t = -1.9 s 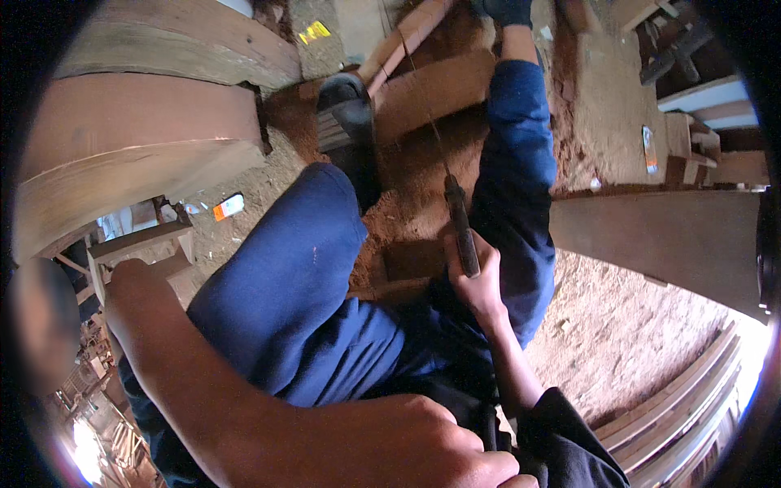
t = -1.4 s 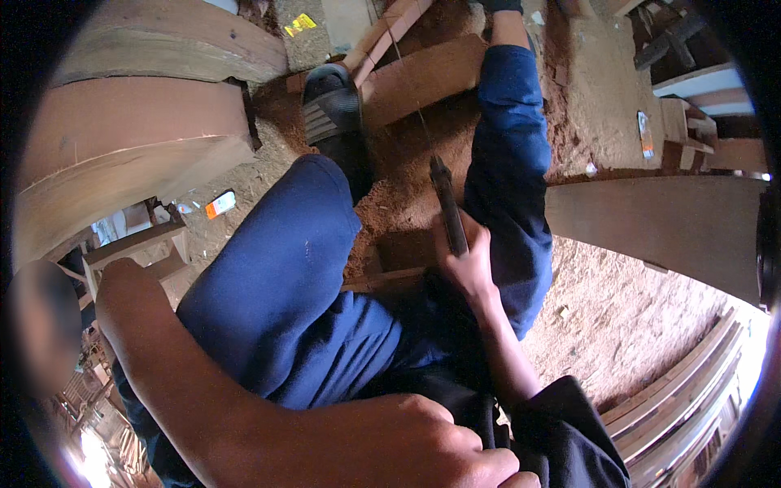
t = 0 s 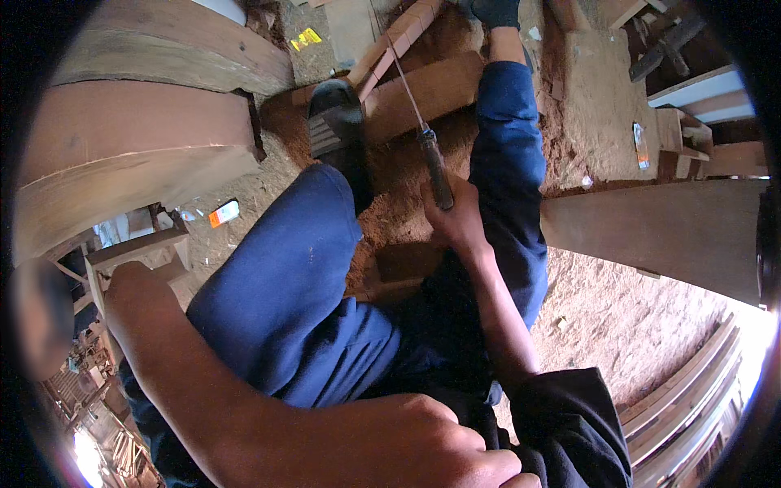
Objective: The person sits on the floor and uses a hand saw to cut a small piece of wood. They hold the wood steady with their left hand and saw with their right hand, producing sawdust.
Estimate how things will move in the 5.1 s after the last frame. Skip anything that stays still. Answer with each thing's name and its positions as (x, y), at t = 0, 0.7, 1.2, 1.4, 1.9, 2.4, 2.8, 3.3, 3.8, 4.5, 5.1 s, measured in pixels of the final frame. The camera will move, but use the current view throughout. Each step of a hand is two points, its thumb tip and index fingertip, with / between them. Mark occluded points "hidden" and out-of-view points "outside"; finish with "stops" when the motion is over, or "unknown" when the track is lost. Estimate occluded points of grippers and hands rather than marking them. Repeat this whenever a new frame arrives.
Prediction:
hand saw with dark handle: (423, 129) (431, 164) (431, 161) (432, 168) (433, 145) (428, 135) (430, 134) (420, 157) (426, 171) (398, 166) (424, 176)
small reddish wood piece: (393, 44) (391, 38) (398, 44) (398, 47) (400, 40) (402, 41) (405, 40) (395, 44) (395, 50) (369, 38) (384, 47)
left hand: outside/(486, 487) (366, 88)/(343, 72) (358, 98)/(343, 88) (355, 102)/(344, 90) (358, 97)/(344, 88) (362, 94)/(343, 86) (364, 92)/(343, 85) (361, 85)/(350, 78) (360, 102)/(347, 91) (335, 91)/(332, 87) (352, 84)/(341, 80)
right hand: (426, 192)/(430, 198) (436, 218)/(443, 228) (432, 220)/(439, 230) (431, 231)/(438, 231) (438, 209)/(445, 218) (431, 199)/(437, 207) (429, 196)/(436, 206) (418, 218)/(428, 225) (426, 235)/(437, 242) (401, 232)/(415, 238) (429, 234)/(436, 240)

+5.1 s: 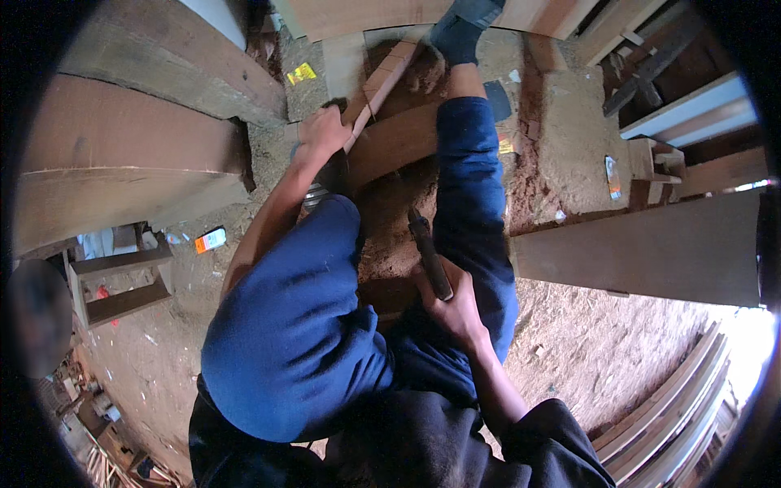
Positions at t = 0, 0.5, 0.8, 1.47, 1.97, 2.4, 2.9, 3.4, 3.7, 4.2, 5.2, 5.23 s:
hand saw with dark handle: (412, 213) (413, 203) (409, 195) (399, 188) (406, 193) (409, 197) (417, 215) (426, 227) (411, 210) (420, 232) (411, 189) (410, 193)
small reddish wood piece: (379, 88) (381, 85) (379, 85) (377, 89) (384, 91) (382, 104) stops
left hand: (346, 122)/(336, 117) (365, 170)/(365, 164) (366, 173)/(368, 166) (368, 169)/(364, 168) (363, 171)/(365, 166) (352, 183)/(351, 176) outside (341, 397)/(331, 377) (428, 464)/(442, 445) (425, 466)/(464, 448) (446, 484)/(473, 472) (450, 487)/(478, 475)
right hand: (416, 268)/(421, 273) (416, 262)/(418, 266) (415, 260)/(418, 266) (407, 257)/(409, 259) (409, 251)/(413, 261) (419, 256)/(423, 263) (422, 269)/(425, 276) (430, 282)/(431, 283) (423, 273)/(423, 273) (422, 284)/(425, 289) (416, 257)/(420, 267) (416, 251)/(420, 262)

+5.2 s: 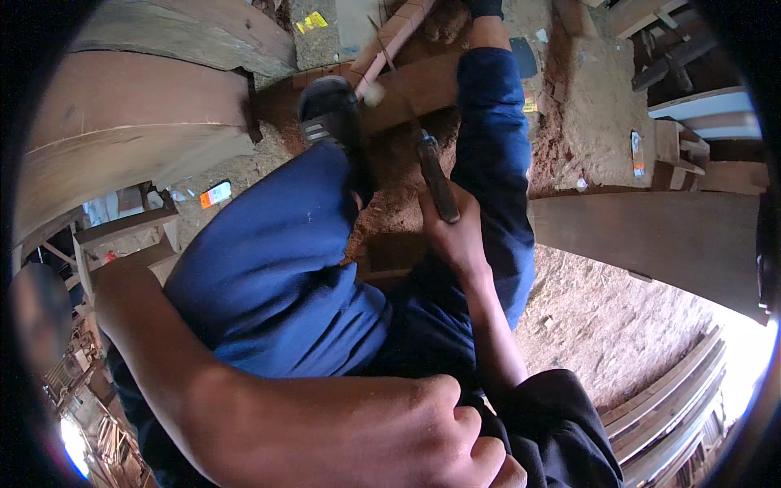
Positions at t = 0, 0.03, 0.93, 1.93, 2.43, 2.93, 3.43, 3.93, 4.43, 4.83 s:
hand saw with dark handle: (422, 134) (422, 138) (428, 176) (425, 158) (410, 187) (421, 139) (423, 129) (425, 160) (433, 172) (438, 177)
left hand: (444, 465)/(475, 455) (448, 470)/(480, 459) (459, 453)/(453, 449) (468, 457)/(448, 457) (454, 456)/(449, 456) (464, 455)/(451, 451) (465, 455)/(461, 446) (449, 454)/(450, 444) (452, 456)/(445, 448) (437, 453)/(440, 447)
right hand: (426, 206)/(430, 218) (426, 200)/(430, 212) (433, 239)/(434, 248) (432, 217)/(433, 224) (412, 251)/(417, 254) (426, 200)/(427, 205) (430, 184)/(431, 190) (428, 226)/(431, 234) (436, 228)/(440, 237) (444, 237)/(442, 235)

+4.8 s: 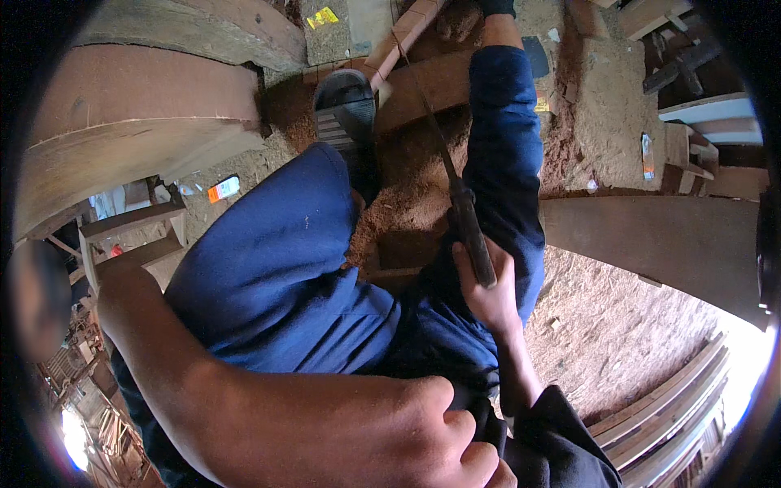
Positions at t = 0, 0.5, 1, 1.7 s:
hand saw with dark handle: (454, 181) (453, 180) (439, 161) (453, 184)
left hand: (445, 466)/(448, 460) (461, 459)/(465, 452) (467, 464)/(466, 459) (463, 457)/(460, 460)
right hand: (459, 243)/(457, 240) (459, 249)/(459, 246) (446, 224)/(443, 219) (450, 240)/(449, 238)

